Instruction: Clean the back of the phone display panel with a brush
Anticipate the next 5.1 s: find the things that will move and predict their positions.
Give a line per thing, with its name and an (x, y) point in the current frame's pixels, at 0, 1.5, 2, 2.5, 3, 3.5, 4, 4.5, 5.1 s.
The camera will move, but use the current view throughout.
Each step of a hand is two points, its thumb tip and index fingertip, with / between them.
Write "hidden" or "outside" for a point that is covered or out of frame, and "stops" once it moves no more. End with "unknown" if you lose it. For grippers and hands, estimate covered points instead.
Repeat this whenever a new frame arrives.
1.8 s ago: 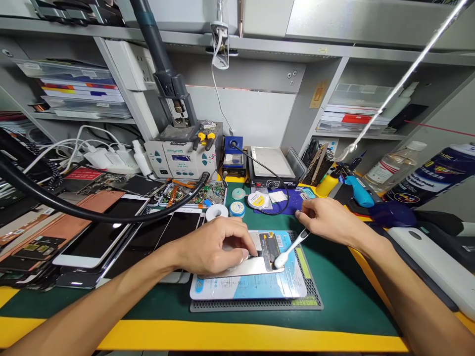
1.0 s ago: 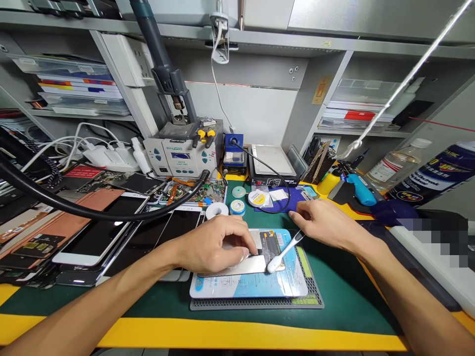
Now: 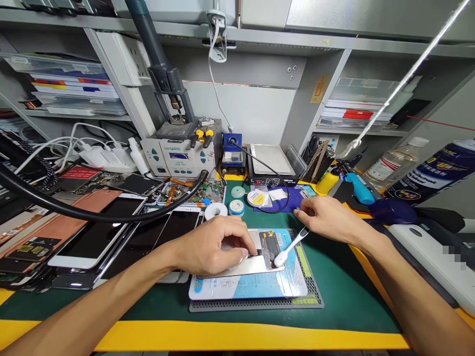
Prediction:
white toothbrush: (296, 240) (287, 235) (283, 229) (283, 228) (290, 196) (278, 198) (263, 223) (262, 223) (274, 210)
phone display panel: (246, 257) (246, 257) (246, 257) (246, 257) (246, 257) (232, 253) (237, 249) (235, 248) (238, 240)
left hand: (244, 255)/(255, 260) (243, 256)/(255, 259) (244, 255)/(254, 261) (242, 256)/(255, 262) (244, 254)/(255, 253) (211, 254)/(204, 236) (216, 238)/(215, 220) (212, 256)/(212, 228) (220, 223)/(215, 211)
right hand: (294, 213)/(308, 220) (282, 212)/(318, 220) (283, 206)/(318, 218) (283, 205)/(317, 217) (297, 182)/(317, 207) (278, 213)/(287, 222) (273, 251)/(287, 242) (269, 241)/(276, 240) (268, 230)/(273, 231)

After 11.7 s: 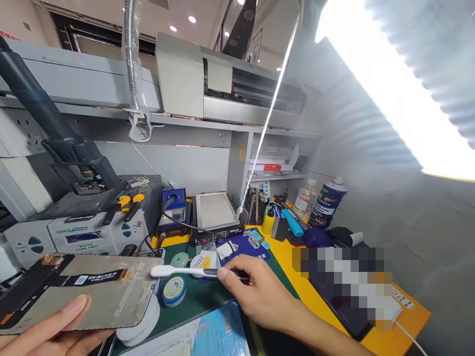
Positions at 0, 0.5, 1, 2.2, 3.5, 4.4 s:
white toothbrush: (197, 272) (198, 269) (200, 281) (202, 286) (205, 268) (203, 275)
phone display panel: hidden hidden (113, 304) outside outside outside
right hand: (219, 270)/(220, 285) (221, 268)/(222, 281) (220, 275)/(228, 293) (218, 278)/(228, 293) (220, 271)/(235, 286) (218, 274)/(239, 288)

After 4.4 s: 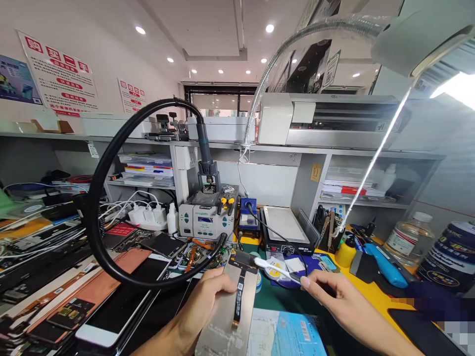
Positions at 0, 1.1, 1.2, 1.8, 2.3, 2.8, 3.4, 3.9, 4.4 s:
white toothbrush: (284, 273) (278, 296) (277, 302) (279, 295) (278, 286) (303, 257) (307, 265) (284, 284) (282, 284)
phone display panel: (232, 305) (230, 291) (230, 287) (226, 269) (229, 261) (263, 285) (284, 355) (233, 265) (234, 273)
left hand: (236, 284)/(236, 283) (231, 270)/(228, 271) (230, 268)/(227, 270) (224, 258)/(224, 258) (224, 258)/(226, 252) (251, 290)/(264, 282) (277, 335)/(280, 328) (227, 262)/(227, 257) (232, 266)/(230, 261)
right hand: (300, 277)/(319, 301) (296, 304)/(309, 324) (296, 305)/(308, 324) (297, 297)/(307, 320) (295, 296)/(300, 308) (292, 280)/(304, 303) (290, 298)/(312, 319) (304, 292)/(312, 320) (297, 296)/(310, 317)

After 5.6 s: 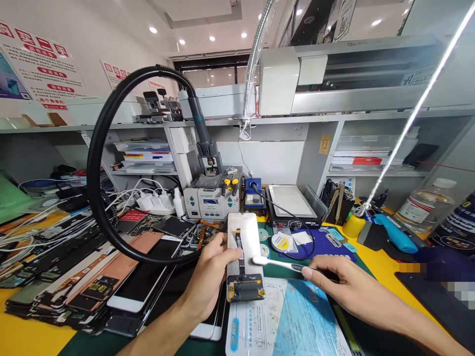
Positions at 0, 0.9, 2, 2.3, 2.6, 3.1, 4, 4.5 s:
white toothbrush: (285, 265) (289, 254) (293, 245) (293, 243) (291, 245) stops
phone display panel: (244, 257) (245, 273) (252, 281) (255, 279) (253, 275) (253, 273) (253, 272) (257, 272)
left hand: (244, 248)/(243, 239) (250, 250)/(253, 236) (253, 247)/(260, 240) (257, 262)/(262, 245) (240, 240)/(252, 242) (250, 250)/(256, 237) (260, 257)/(258, 236) (262, 255)/(259, 238)
right hand: (302, 270)/(312, 284) (305, 259)/(319, 279) (307, 255)/(314, 273) (306, 253)/(312, 272) (307, 256)/(312, 274) (305, 255)/(318, 277) stops

